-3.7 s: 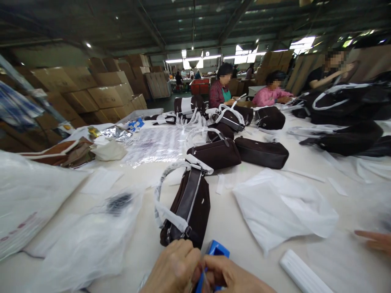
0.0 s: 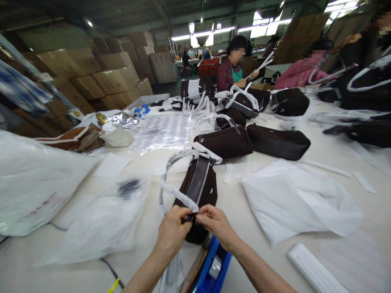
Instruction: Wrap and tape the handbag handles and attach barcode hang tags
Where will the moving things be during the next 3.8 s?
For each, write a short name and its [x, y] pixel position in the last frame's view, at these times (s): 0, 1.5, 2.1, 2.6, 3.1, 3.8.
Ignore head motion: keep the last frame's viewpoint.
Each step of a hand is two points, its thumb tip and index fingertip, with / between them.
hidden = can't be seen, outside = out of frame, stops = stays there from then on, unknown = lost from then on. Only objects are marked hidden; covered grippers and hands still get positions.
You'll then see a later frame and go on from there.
left hand: [186, 222]/[193, 215] [186, 233]/[191, 235] unknown
right hand: [196, 216]/[200, 218] [199, 224]/[198, 219] [196, 240]/[197, 249] [196, 241]/[200, 252] [196, 242]/[200, 255] [205, 238]/[206, 230]

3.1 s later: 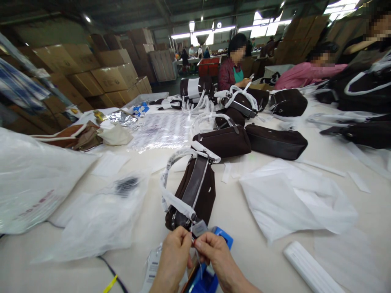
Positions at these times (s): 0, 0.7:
right hand: [194, 239]/[198, 251] [203, 235]/[204, 228]

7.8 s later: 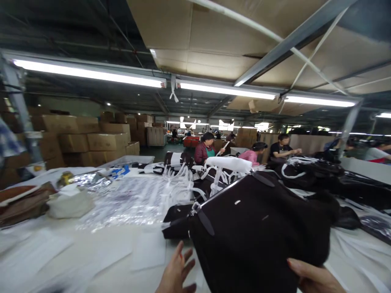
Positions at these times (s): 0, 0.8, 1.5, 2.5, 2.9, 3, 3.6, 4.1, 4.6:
dark brown handbag with wrapped handles: [260, 232] outside outside stops
right hand: [285, 256]/[279, 248] outside outside outside outside outside unknown

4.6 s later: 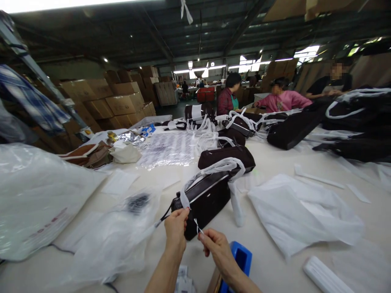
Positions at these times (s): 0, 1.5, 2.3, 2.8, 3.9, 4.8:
left hand: [189, 207]/[188, 212] [186, 202]/[184, 207] [190, 204]/[185, 207] [182, 210]/[189, 209] [181, 235]/[178, 239] [183, 226]/[180, 234]
right hand: [199, 232]/[199, 243] [193, 223]/[195, 232] [193, 220]/[193, 226] [189, 215]/[192, 222] [182, 227]/[182, 231] [184, 233]/[186, 236]

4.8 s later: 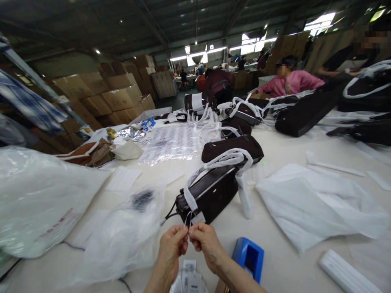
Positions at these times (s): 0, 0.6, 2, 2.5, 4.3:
white barcode hang tag: [198, 219] [197, 219] [199, 238] [195, 230] [195, 233]
left hand: [188, 226]/[186, 233] [185, 223]/[184, 222] [194, 244]/[193, 244] [196, 264]/[196, 248] [169, 257]/[175, 246]
right hand: [190, 232]/[192, 236] [199, 224]/[203, 213] [200, 239]/[197, 233] [196, 229]/[198, 226] [196, 220]/[194, 214]

